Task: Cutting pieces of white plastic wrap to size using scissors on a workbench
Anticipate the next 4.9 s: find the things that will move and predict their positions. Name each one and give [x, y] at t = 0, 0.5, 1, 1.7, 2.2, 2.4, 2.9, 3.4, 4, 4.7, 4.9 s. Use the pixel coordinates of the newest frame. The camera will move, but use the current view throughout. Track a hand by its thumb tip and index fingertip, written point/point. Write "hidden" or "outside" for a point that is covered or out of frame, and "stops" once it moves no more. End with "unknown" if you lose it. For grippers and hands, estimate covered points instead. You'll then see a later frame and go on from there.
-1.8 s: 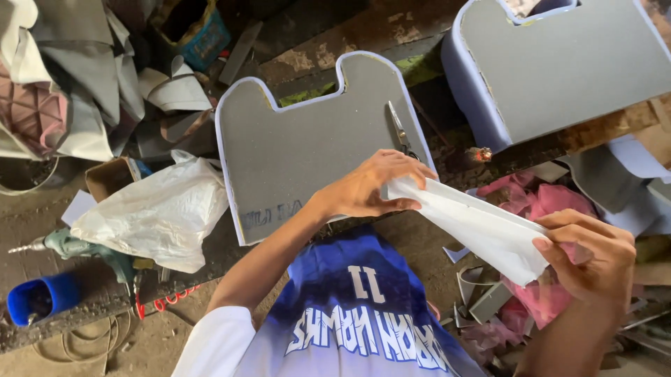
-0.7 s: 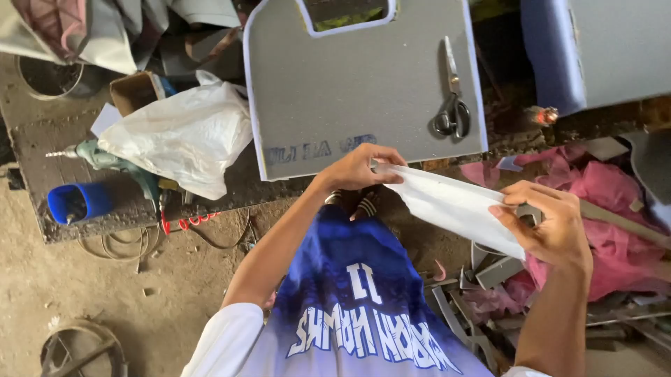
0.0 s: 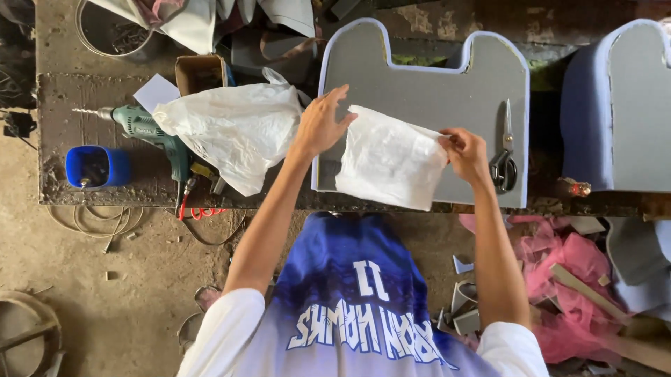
white plastic sheet: [390, 159] [385, 151] [385, 151] [389, 168] [396, 171] [397, 179] [397, 190] [398, 192] [399, 192] stops
black-handled scissors: [506, 149] [506, 149] [506, 149] [507, 151] [499, 263] [443, 285] [442, 259] [441, 252] [441, 249] stops
left hand: [356, 120]/[351, 97] [391, 228]/[390, 230] [408, 203]/[405, 217] [424, 209]/[415, 215] [436, 216]/[427, 222] [440, 218]/[431, 223] [442, 234]/[424, 226] [441, 233]/[423, 220] [441, 231]/[423, 218] [442, 232]/[423, 216] [441, 229]/[450, 235]
right hand: [442, 139]/[441, 135] [461, 152]/[459, 156] [422, 192]/[421, 204] [499, 178]/[511, 170] [483, 284]/[474, 287] [429, 312]/[427, 304] [439, 293]/[422, 285] [439, 286]/[423, 281] [435, 288]/[424, 285] [431, 282]/[424, 282] [431, 284]/[424, 283]

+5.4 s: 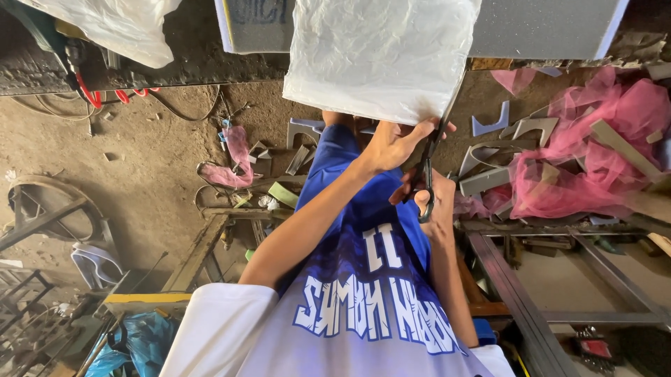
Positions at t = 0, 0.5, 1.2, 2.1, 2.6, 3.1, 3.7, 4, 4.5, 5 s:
white plastic sheet: [380, 48] [382, 53] [383, 58] [384, 61] [384, 67] [385, 65] [385, 67] [383, 69] [378, 73] [375, 80]
left hand: [439, 119]/[446, 125] [440, 117]/[452, 125] [438, 123]/[454, 129] [433, 130]/[437, 132] [427, 121]/[434, 125] [425, 118]/[425, 121] [436, 120]/[440, 121] [429, 124]/[430, 126] [422, 136]/[423, 140] [407, 144]/[414, 153]
right hand: [412, 198]/[401, 185] [412, 197]/[402, 189] [411, 197]/[403, 191] [422, 193]/[405, 186] [434, 188]/[405, 181] [437, 190]/[403, 181] [424, 190]/[402, 180] [426, 188]/[402, 182] [427, 185]/[402, 184] [429, 180]/[403, 184]

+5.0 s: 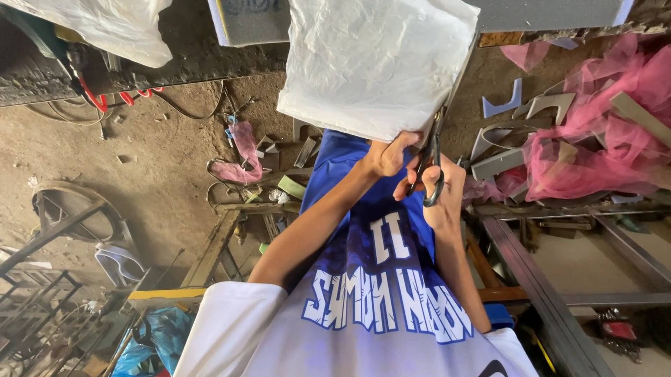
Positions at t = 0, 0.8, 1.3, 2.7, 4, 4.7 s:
white plastic sheet: [375, 63] [374, 80] [378, 81] [238, 99] outside outside
black-handled scissors: [439, 124] [443, 120] [456, 115] outside outside hidden
left hand: [412, 128]/[419, 138] [414, 166]/[426, 170] [414, 170]/[422, 180] [284, 147]/[282, 172] [138, 55]/[140, 83] [335, 139]/[333, 99]
right hand: [433, 164]/[407, 170] [435, 161]/[402, 173] [446, 159]/[412, 168] [342, 118]/[302, 62] outside [475, 80]/[474, 103]

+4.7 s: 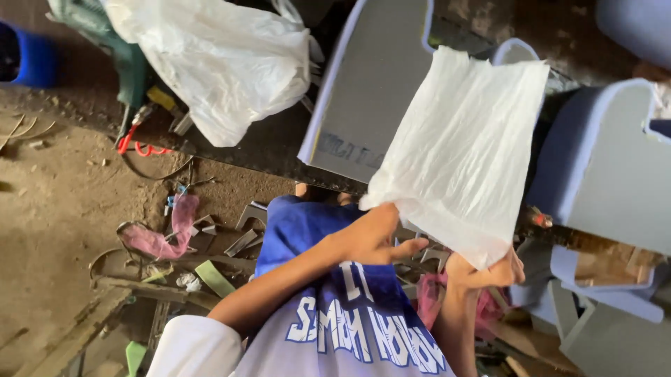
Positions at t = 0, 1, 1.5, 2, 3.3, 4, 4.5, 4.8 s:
white plastic sheet: [461, 155] [414, 138] [401, 141] [430, 123] [424, 115] [430, 122] [411, 132] [410, 145]
black-handled scissors: hidden [479, 168] [532, 202] [415, 280] [412, 246] [437, 221] [431, 210] [439, 209]
left hand: [422, 249]/[414, 228] [417, 183]/[409, 162] [402, 175]/[410, 148] [393, 147]/[408, 103] [392, 192]/[430, 199] [409, 207]/[385, 264] [411, 244]/[393, 260] [405, 247]/[394, 265]
right hand: [500, 244]/[482, 250] [465, 196]/[473, 197] [492, 230]/[494, 221] [445, 346]/[387, 320] [418, 311]/[371, 278] [460, 313]/[393, 259] [458, 312]/[393, 254] [474, 306]/[398, 248]

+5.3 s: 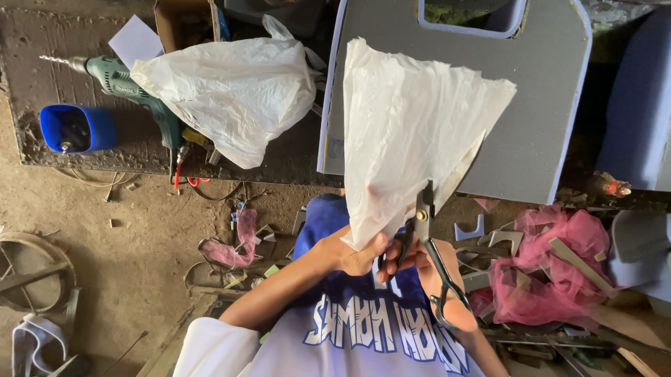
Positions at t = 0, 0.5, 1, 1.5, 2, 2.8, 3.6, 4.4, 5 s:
white plastic sheet: [411, 134] [400, 157] [413, 173] [411, 174] [412, 176] [436, 160] [473, 117] [487, 112] [506, 114]
black-handled scissors: [424, 220] [432, 224] [446, 233] [476, 219] [508, 205] [580, 163] [619, 102] [538, 28] [561, 20]
left hand: [378, 242]/[393, 265] [384, 258]/[397, 271] [392, 272]/[409, 279] [392, 270]/[393, 265] [384, 273]/[382, 269] [388, 237]/[427, 187] [355, 126]/[325, 108] [329, 109]/[324, 108] [454, 164]/[442, 95]
right hand: [476, 312]/[396, 247] [481, 322]/[398, 255] [492, 336]/[404, 263] [524, 327]/[430, 258] [536, 322]/[455, 248] [501, 183]/[515, 194] [586, 116]/[608, 134] [562, 55]/[561, 35] [467, 171]/[480, 106]

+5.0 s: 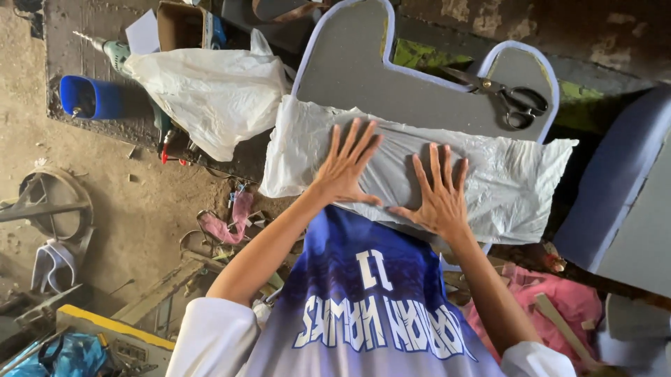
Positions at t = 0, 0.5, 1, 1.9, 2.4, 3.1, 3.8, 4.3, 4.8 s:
white plastic sheet: [414, 170] [414, 170] [414, 170] [397, 175] [389, 172] [379, 165] [368, 166] [380, 169] [321, 174]
black-handled scissors: [497, 91] [497, 91] [497, 91] [489, 91] [489, 143] [283, 260] [358, 264] [424, 96] [374, 100]
left hand: [381, 202]/[381, 136] [354, 175]/[346, 125] [395, 180]/[399, 145] [269, 149]/[271, 147] [251, 199]/[275, 214] [292, 197]/[297, 220] [247, 183]/[262, 191] [250, 161]/[253, 161] [296, 227]/[294, 226]
right hand: [392, 211]/[413, 154] [431, 183]/[462, 148] [407, 173]/[425, 141] [516, 117]/[516, 97] [467, 179]/[465, 177] [287, 286]/[290, 297] [349, 278]/[362, 286] [450, 123]/[455, 108] [330, 175]/[339, 186]

